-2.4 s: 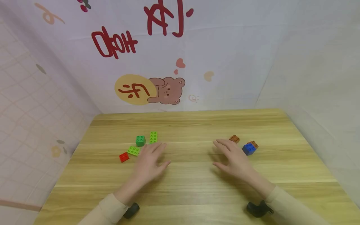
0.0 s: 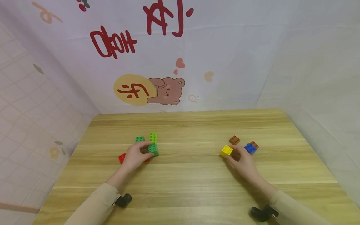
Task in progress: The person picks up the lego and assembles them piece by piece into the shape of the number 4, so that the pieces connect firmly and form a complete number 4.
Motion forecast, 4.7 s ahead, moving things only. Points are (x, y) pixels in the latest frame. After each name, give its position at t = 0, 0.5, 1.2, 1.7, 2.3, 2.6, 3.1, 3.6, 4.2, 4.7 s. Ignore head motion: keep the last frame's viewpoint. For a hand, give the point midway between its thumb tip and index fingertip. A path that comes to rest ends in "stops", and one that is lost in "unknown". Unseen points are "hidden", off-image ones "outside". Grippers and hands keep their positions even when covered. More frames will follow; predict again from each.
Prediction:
yellow square brick: (227, 151) (209, 151) (194, 152) (190, 153) (191, 153) (191, 153) (192, 154) (191, 156) stops
green square brick: (153, 150) (158, 149) (164, 150) (172, 150) (180, 149) (184, 147) (189, 146) (191, 146) stops
left hand: (153, 150) (158, 149) (165, 150) (173, 150) (181, 149) (185, 147) (189, 144) (192, 145) stops
right hand: (229, 153) (211, 152) (195, 152) stops

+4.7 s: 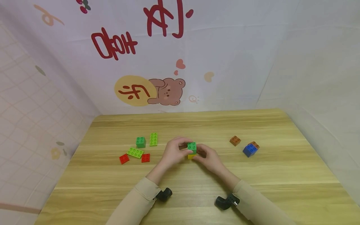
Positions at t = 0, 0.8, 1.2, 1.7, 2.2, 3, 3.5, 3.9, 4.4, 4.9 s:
left hand: (194, 147) (194, 148) (194, 148) (194, 148) (194, 148) (193, 147) (188, 147) (175, 150) (155, 149) (141, 149)

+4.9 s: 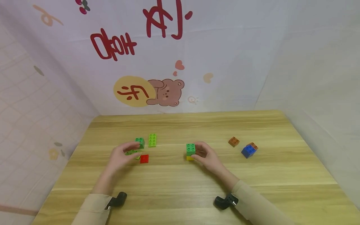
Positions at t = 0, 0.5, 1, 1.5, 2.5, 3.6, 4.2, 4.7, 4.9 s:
lime green rectangular plate: (133, 153) (134, 153) (134, 154) (134, 154) (132, 153) (157, 151) (169, 148) (179, 144) (181, 144)
left hand: (139, 149) (137, 153) (138, 156) (138, 156) (136, 154) (161, 153) (174, 149) (184, 145) (187, 146)

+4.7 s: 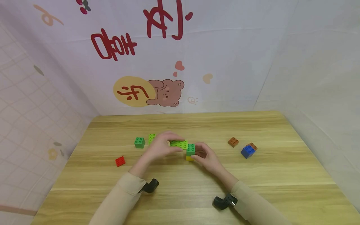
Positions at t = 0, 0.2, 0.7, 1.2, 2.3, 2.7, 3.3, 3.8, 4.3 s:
lime green rectangular plate: (179, 144) (181, 144) (185, 144) stops
left hand: (184, 145) (187, 146) (191, 146) (192, 147) (192, 147) (192, 147) (192, 148) (192, 148) (187, 141)

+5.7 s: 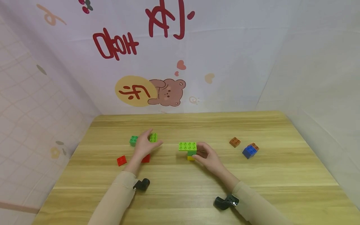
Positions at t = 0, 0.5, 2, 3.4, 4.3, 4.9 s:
lime green rectangular plate: (153, 138) (152, 138) (156, 140) (164, 137) (178, 142) (179, 143)
left hand: (156, 135) (154, 137) (156, 141) (165, 138) (179, 143) (181, 144)

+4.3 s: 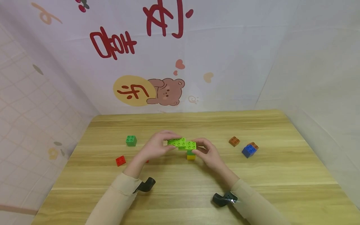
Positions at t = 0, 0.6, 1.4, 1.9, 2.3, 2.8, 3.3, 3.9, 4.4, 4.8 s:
left hand: (179, 143) (180, 144) (182, 146) (183, 145) (183, 145) (183, 145) (183, 145) (183, 145) (182, 144) (170, 141)

